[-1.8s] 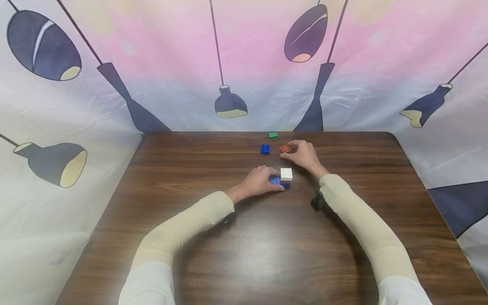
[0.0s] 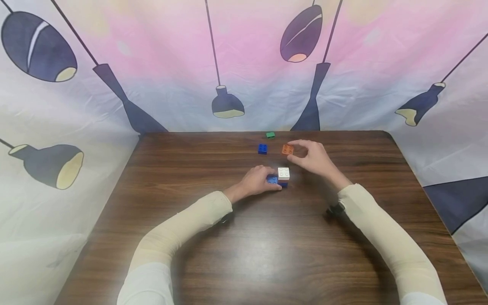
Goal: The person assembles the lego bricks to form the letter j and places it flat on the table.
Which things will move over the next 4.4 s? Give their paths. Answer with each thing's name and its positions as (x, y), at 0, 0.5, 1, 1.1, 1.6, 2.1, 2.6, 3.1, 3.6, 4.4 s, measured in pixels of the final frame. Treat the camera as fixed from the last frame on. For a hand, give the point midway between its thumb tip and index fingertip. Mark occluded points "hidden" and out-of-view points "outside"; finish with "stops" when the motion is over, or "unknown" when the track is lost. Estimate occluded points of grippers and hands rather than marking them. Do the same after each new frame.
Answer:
orange square lego brick: (287, 150) (288, 157) (286, 164) (286, 165) (284, 169) stops
right hand: (282, 150) (283, 157) (280, 164) (280, 165) (279, 168) (278, 169) (278, 170) (278, 170) (278, 170) (285, 159)

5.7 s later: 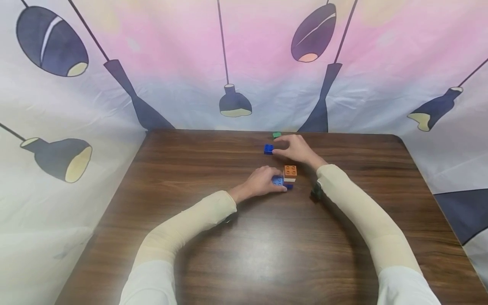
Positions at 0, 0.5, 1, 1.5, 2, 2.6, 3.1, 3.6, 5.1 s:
dark blue square lego brick: (268, 149) (269, 149) (271, 149) (278, 147) (284, 148) (289, 148) (291, 154) (293, 161) (292, 168)
right hand: (267, 146) (263, 147) (266, 148) (273, 146) (278, 147) (283, 147) (286, 153) (287, 162) (286, 168)

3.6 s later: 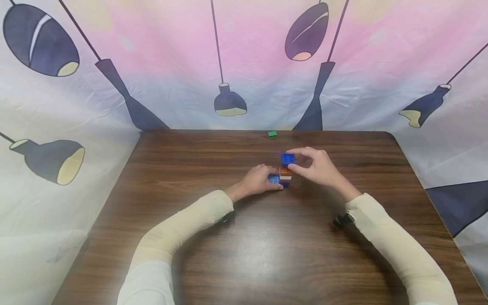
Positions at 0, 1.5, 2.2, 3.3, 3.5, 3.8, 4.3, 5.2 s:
left hand: (275, 182) (275, 181) (275, 182) (275, 181) (275, 181) (275, 182) (275, 182) (261, 180)
right hand: (282, 160) (282, 166) (281, 166) (282, 166) (281, 166) (281, 166) (283, 169) (284, 170)

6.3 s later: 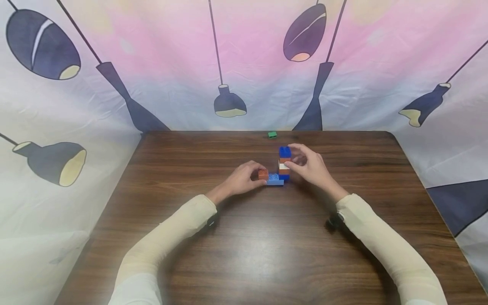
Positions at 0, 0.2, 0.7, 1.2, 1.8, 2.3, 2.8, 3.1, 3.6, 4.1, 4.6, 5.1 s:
right hand: (281, 155) (280, 153) (280, 151) (279, 150) (278, 151) (277, 152) (278, 154) (281, 148) (277, 135) (270, 133) (268, 134) (272, 138)

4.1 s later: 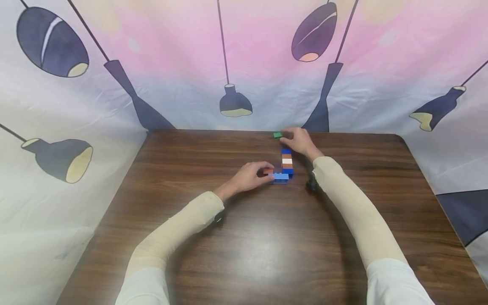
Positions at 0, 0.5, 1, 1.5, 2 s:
green lego brick: (277, 135) (277, 135) (281, 139) (284, 143) (284, 146)
right hand: (275, 134) (273, 135) (277, 139) (281, 143) (282, 146)

